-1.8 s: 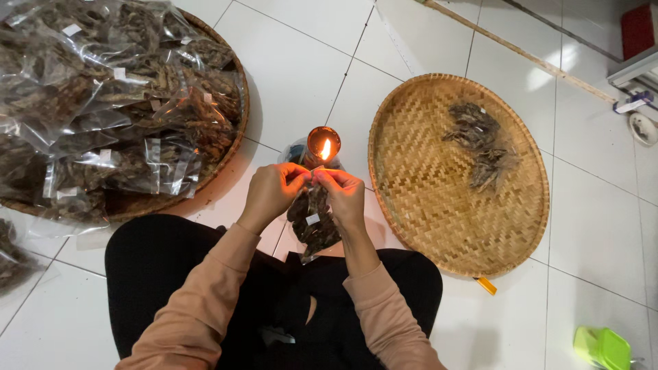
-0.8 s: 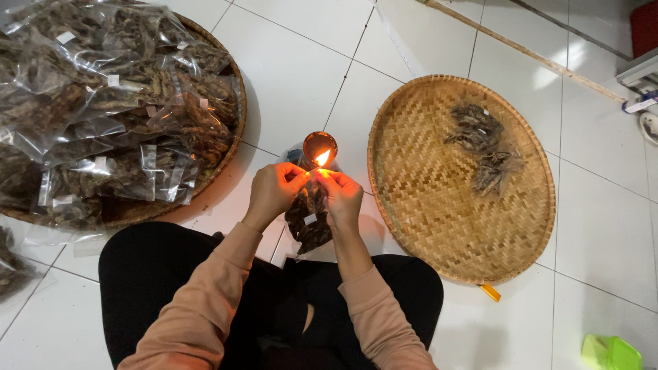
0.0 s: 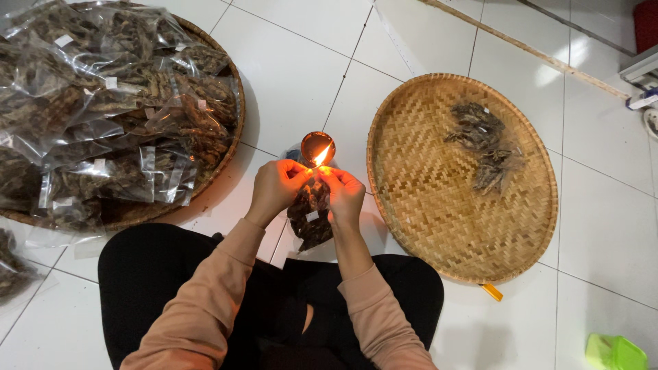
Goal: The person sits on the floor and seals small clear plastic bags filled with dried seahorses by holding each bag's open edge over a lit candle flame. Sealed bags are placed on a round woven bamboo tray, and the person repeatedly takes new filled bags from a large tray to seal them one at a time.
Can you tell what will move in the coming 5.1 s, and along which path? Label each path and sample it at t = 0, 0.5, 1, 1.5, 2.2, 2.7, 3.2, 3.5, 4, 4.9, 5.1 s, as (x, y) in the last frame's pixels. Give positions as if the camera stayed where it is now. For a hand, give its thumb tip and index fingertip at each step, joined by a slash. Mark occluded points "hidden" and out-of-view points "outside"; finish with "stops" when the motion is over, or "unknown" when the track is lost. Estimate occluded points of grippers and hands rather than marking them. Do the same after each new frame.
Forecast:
small clear plastic bag of dried seahorses: (311, 211) (313, 208) (313, 208) (315, 206) (318, 205) (314, 207) (319, 204) (322, 202) (324, 200) (331, 198) (331, 197)
right hand: (325, 170)/(322, 170) (330, 168)/(327, 169) (331, 167)/(328, 168) (334, 167)/(333, 165) (337, 165)/(336, 164) (332, 167)/(331, 166) (338, 164)/(337, 164) (342, 162)/(340, 161) (347, 160)/(346, 160) (357, 158)/(356, 159) (358, 157)/(357, 159)

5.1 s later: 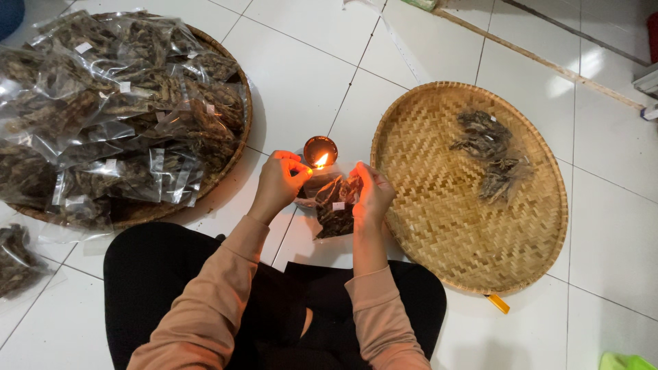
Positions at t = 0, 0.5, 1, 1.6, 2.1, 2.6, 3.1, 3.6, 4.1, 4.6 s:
small clear plastic bag of dried seahorses: (335, 202) (339, 203) (341, 202) (346, 202) (351, 201) (349, 201) (345, 201) (336, 201) (322, 203) (309, 208)
left hand: (308, 173)/(304, 174) (308, 175)/(304, 176) (308, 175)/(306, 175) (313, 172)/(314, 177) (318, 173)/(319, 181) (314, 173)/(316, 176) (308, 174)/(310, 176) (298, 175)/(299, 174) (284, 181)/(279, 178) (266, 189)/(264, 187)
right hand: (363, 164)/(362, 165) (365, 164)/(365, 167) (368, 164)/(367, 167) (374, 164)/(373, 167) (381, 163)/(379, 168) (379, 162)/(377, 167) (373, 163)/(370, 166) (363, 162)/(360, 165) (346, 163)/(345, 163) (329, 169)/(326, 171)

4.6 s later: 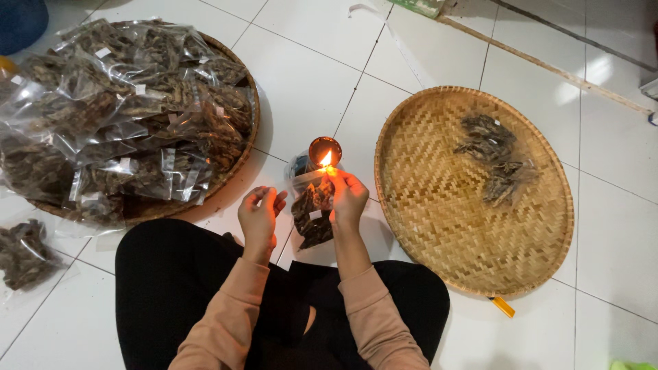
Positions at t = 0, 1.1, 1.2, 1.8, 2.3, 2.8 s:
small clear plastic bag of dried seahorses: (314, 210) (340, 203) (343, 202) (350, 203) (334, 203) (319, 207)
left hand: (272, 190)/(270, 189) (307, 174)/(305, 172) (311, 173)/(309, 171) (319, 174)/(322, 175) (298, 177)/(295, 174) (279, 183)/(278, 181)
right hand: (334, 171)/(331, 173) (368, 165)/(367, 168) (372, 166)/(370, 168) (379, 166)/(377, 169) (359, 165)/(358, 167) (341, 170)/(340, 169)

